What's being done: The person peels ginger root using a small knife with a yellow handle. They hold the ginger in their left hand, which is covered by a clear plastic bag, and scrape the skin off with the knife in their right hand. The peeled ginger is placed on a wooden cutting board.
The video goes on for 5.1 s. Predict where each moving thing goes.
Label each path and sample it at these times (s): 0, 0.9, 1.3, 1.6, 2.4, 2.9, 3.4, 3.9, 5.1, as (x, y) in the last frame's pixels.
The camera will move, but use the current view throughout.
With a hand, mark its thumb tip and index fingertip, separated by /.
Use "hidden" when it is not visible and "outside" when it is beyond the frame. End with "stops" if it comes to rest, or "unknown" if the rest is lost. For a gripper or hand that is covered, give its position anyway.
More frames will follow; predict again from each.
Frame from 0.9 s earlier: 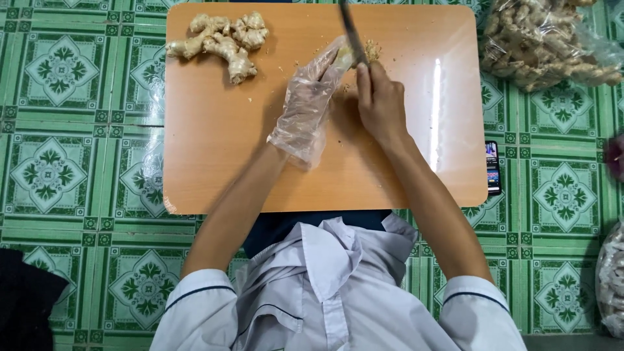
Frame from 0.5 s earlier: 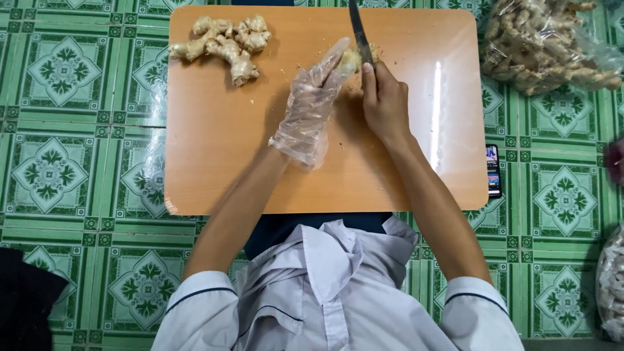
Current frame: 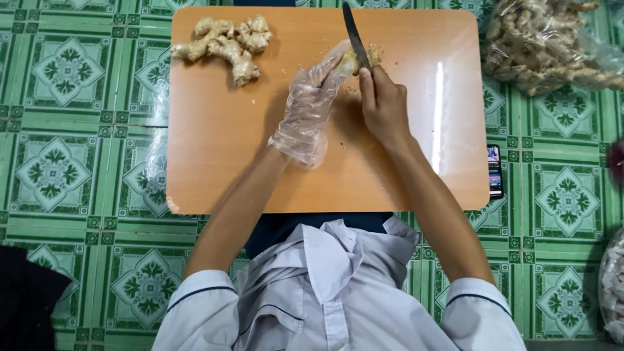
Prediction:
small knife with yellow handle: (362, 58) (343, 70) (348, 63) (377, 54) (356, 64) (345, 79) (346, 82) (353, 71) (397, 55)
small partly peeled ginger piece: (345, 65) (347, 63) (346, 62) (335, 65) (335, 71) (333, 66) (330, 63) (328, 70) hidden
left hand: (348, 74)/(348, 50) (350, 73)/(347, 44) (347, 70)/(347, 46) (339, 77)/(323, 34) (333, 67)/(347, 66) (325, 61)/(342, 49) (324, 52)/(339, 42) (325, 65)/(335, 49) (378, 122)/(365, 113)
right hand: (363, 72)/(364, 90) (359, 81)/(357, 86) (350, 84)/(357, 97) (375, 71)/(372, 88) (355, 83)/(357, 100) (346, 92)/(355, 105) (353, 89)/(358, 104) (366, 80)/(354, 81) (404, 54)/(391, 57)

